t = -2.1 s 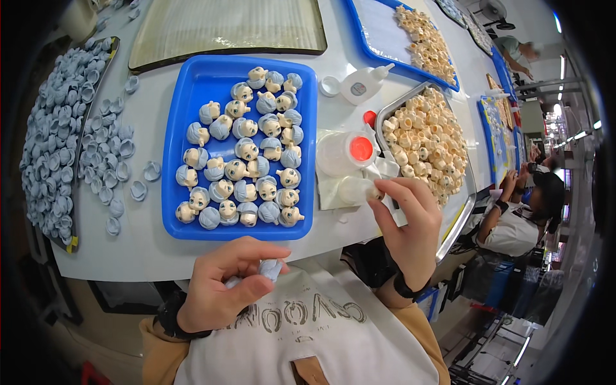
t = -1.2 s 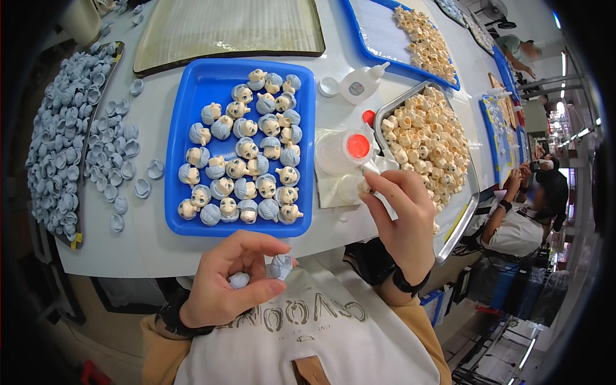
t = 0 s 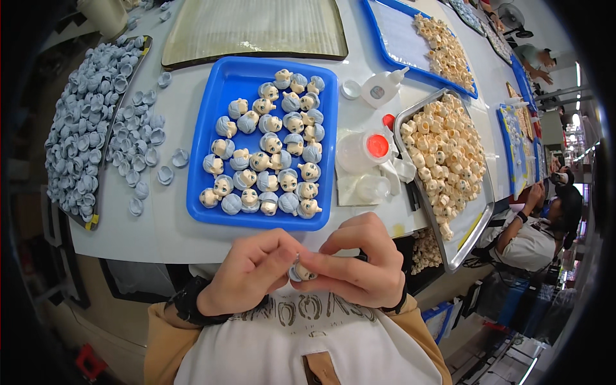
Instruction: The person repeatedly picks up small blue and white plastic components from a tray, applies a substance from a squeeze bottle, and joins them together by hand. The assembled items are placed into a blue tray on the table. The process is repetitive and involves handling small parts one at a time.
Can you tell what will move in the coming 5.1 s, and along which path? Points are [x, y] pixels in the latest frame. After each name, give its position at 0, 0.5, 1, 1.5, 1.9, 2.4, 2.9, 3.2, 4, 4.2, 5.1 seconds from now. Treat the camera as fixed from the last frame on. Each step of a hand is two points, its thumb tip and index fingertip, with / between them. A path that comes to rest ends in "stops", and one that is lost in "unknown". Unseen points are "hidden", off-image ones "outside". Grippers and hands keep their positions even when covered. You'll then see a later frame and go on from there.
cream doll head: [305, 270] [291, 251] [246, 104] [246, 128] [246, 147] stops
light blue doll hair cap: [295, 271] [286, 249] [269, 215] [254, 181] [243, 155] stops
light blue doll hair cap: hidden hidden hidden hidden [153, 215] [262, 244] [295, 264] [298, 277] [294, 253] stops
cream doll head: hidden hidden hidden hidden hidden [463, 239] [312, 257] [302, 278] [384, 224] [398, 191] [390, 195]
left hand: [295, 255]/[307, 256] [300, 259]/[309, 242] [242, 126]/[245, 118] [223, 164]/[218, 153] [169, 232]/[156, 184] [255, 258]/[274, 217] [295, 279]/[312, 237] [288, 273]/[308, 260] [287, 259]/[305, 237] [284, 260]/[302, 234] [283, 263]/[295, 233]
right hand: [307, 284]/[306, 257] [299, 265]/[295, 235] unknown

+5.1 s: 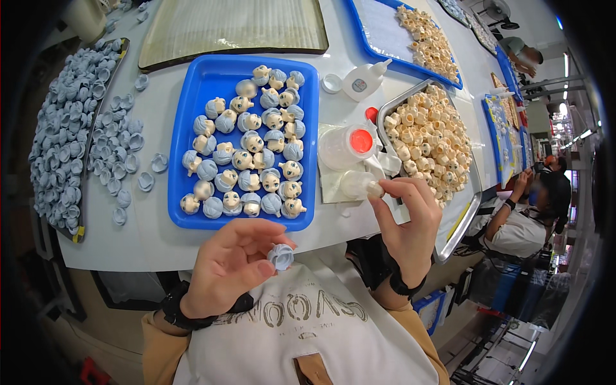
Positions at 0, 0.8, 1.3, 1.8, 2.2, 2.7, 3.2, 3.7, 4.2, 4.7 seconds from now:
light blue doll hair cap: [280, 257] [282, 261] [283, 265] [281, 255] [276, 264] [239, 174] [212, 81] stops
cream doll head: [374, 190] [296, 265] [295, 267] [290, 256] [265, 212] [231, 146] [204, 83] stops
left hand: [268, 266]/[279, 235] [276, 280]/[277, 245] [278, 281]/[277, 245] [277, 257]/[277, 224] [283, 279]/[284, 244] [221, 99]/[224, 78] [139, 229]/[105, 191] [131, 205]/[101, 166] [142, 199]/[102, 157] [127, 187]/[96, 149]
right hand: [378, 199]/[387, 185] [307, 278]/[297, 254] [298, 283]/[291, 257] [274, 272]/[283, 237] [275, 286]/[279, 248] [250, 356]/[223, 371] [322, 380]/outside unknown

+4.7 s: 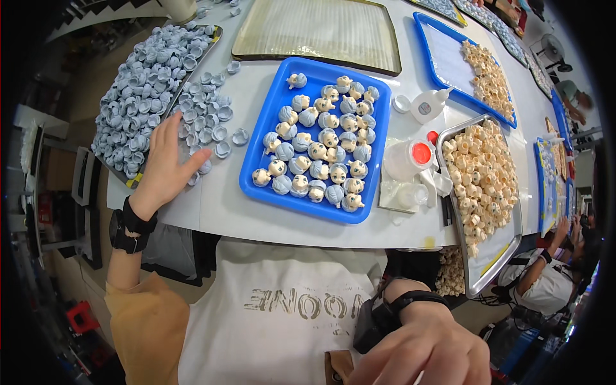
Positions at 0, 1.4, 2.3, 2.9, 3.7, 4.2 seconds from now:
light blue doll hair cap: hidden hidden [193, 144] [248, 205] [282, 206] [283, 205]
cream doll head: hidden hidden [522, 239] [441, 203] [425, 199] [421, 199]
light blue doll hair cap: hidden hidden [184, 156] [229, 224] [268, 219] [268, 219]
light blue doll hair cap: hidden hidden hidden [224, 235] [260, 234] [261, 234]
left hand: [200, 153]/[177, 112] [203, 169]/[201, 136] [200, 158]/[195, 140] [229, 192]/[279, 194] [256, 182]/[292, 194] [257, 184]/[293, 184]

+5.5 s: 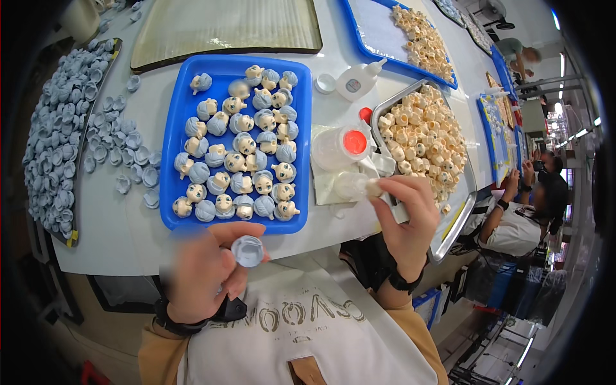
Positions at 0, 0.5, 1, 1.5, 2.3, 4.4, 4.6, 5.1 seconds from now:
white squeeze glue bottle: [357, 82] [357, 82] [357, 82] [357, 82] [357, 82] [407, 216] stops
light blue doll hair cap: [248, 251] [280, 269] [285, 275] [289, 276] [284, 265] [179, 187] stops
cream doll head: [373, 189] [321, 274] [308, 278] [295, 282] [290, 262] [178, 183] stops
light blue doll hair cap: hidden [237, 272] [240, 276] [246, 275] hidden [184, 286] [193, 287] [223, 288]
light blue doll hair cap: hidden [226, 286] [227, 287] hidden hidden [170, 296] [179, 294] [203, 290]
left hand: [226, 254]/[255, 226] [270, 288]/[277, 247] [277, 293]/[283, 253] [278, 278]/[287, 269] [259, 250]/[283, 280] [205, 303]/[207, 287] [191, 301]/[210, 279] [214, 298]/[239, 279]
right hand: [379, 199]/[390, 183] [336, 286]/[317, 252] [315, 291]/[312, 261] [305, 300]/[314, 270] [268, 275]/[284, 250] [404, 220]/[400, 192] [406, 218]/[403, 191] [408, 216]/[403, 188]

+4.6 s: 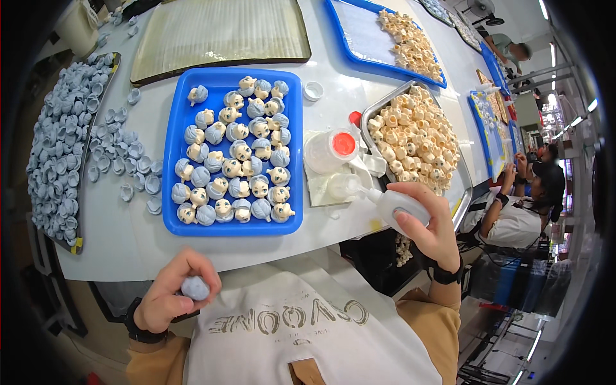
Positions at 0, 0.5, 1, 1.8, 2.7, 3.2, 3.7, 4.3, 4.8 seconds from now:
white squeeze glue bottle: [400, 209] [400, 208] [400, 209] [398, 211] [341, 103] stops
light blue doll hair cap: [195, 288] [224, 289] [225, 287] [198, 268] [189, 249] [154, 220] [266, 275] [252, 257] [256, 266]
cream doll head: hidden hidden hidden hidden hidden [439, 207] [346, 265] [368, 191] [356, 186]
light blue doll hair cap: [182, 295] [205, 290] [204, 287] hidden [184, 275] [154, 248] [233, 278] [226, 267] [223, 266]
left hand: [193, 301]/[212, 280] [216, 298]/[239, 280] [219, 297]/[235, 277] [211, 277]/[204, 253] [169, 251]/[200, 225] [134, 221]/[163, 195] [252, 288]/[276, 257] [245, 271]/[257, 240] [249, 280]/[259, 248]
right hand: [399, 215]/[394, 189] [401, 213]/[394, 187] [401, 214]/[395, 188] [398, 216]/[396, 190] [345, 114]/[357, 91] [439, 214]/[442, 202] [336, 284]/[338, 267] [373, 201]/[374, 182] [363, 194]/[361, 178]

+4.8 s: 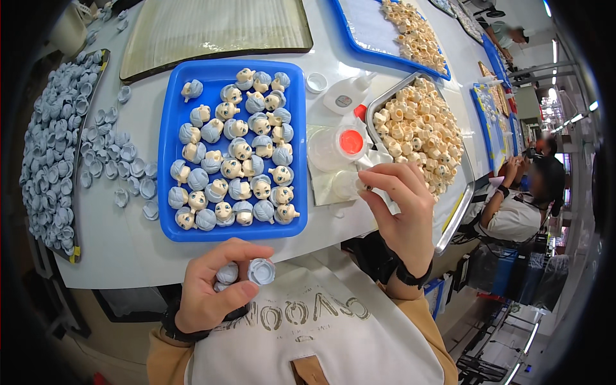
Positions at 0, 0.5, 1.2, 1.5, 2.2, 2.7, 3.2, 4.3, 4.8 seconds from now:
light blue doll hair cap: [261, 271] [273, 271] [298, 268] [296, 274] [300, 267] hidden hidden [212, 95] [212, 95]
cream doll head: [362, 185] [373, 188] [313, 270] [309, 274] [298, 260] [266, 285] hidden [215, 99] [215, 99]
light blue doll hair cap: [227, 273] [234, 271] [250, 264] [247, 270] [254, 268] [220, 283] hidden [289, 278] [280, 268]
cream doll head: hidden hidden hidden hidden hidden hidden hidden [314, 276] [289, 269]
left hand: [255, 287]/[263, 252] [267, 286]/[268, 251] [300, 285]/[297, 251] [297, 290]/[293, 257] [285, 260]/[288, 233] [257, 295]/[253, 279] [205, 117]/[195, 93] [278, 288]/[303, 263] [272, 277]/[293, 256]
right hand: [369, 193]/[368, 177] [378, 198]/[387, 180] [320, 279]/[318, 263] [317, 283]/[314, 268] [285, 280]/[292, 244] [280, 324]/[269, 266] [458, 216]/[467, 198] [307, 293]/[311, 264] [288, 280]/[287, 254]

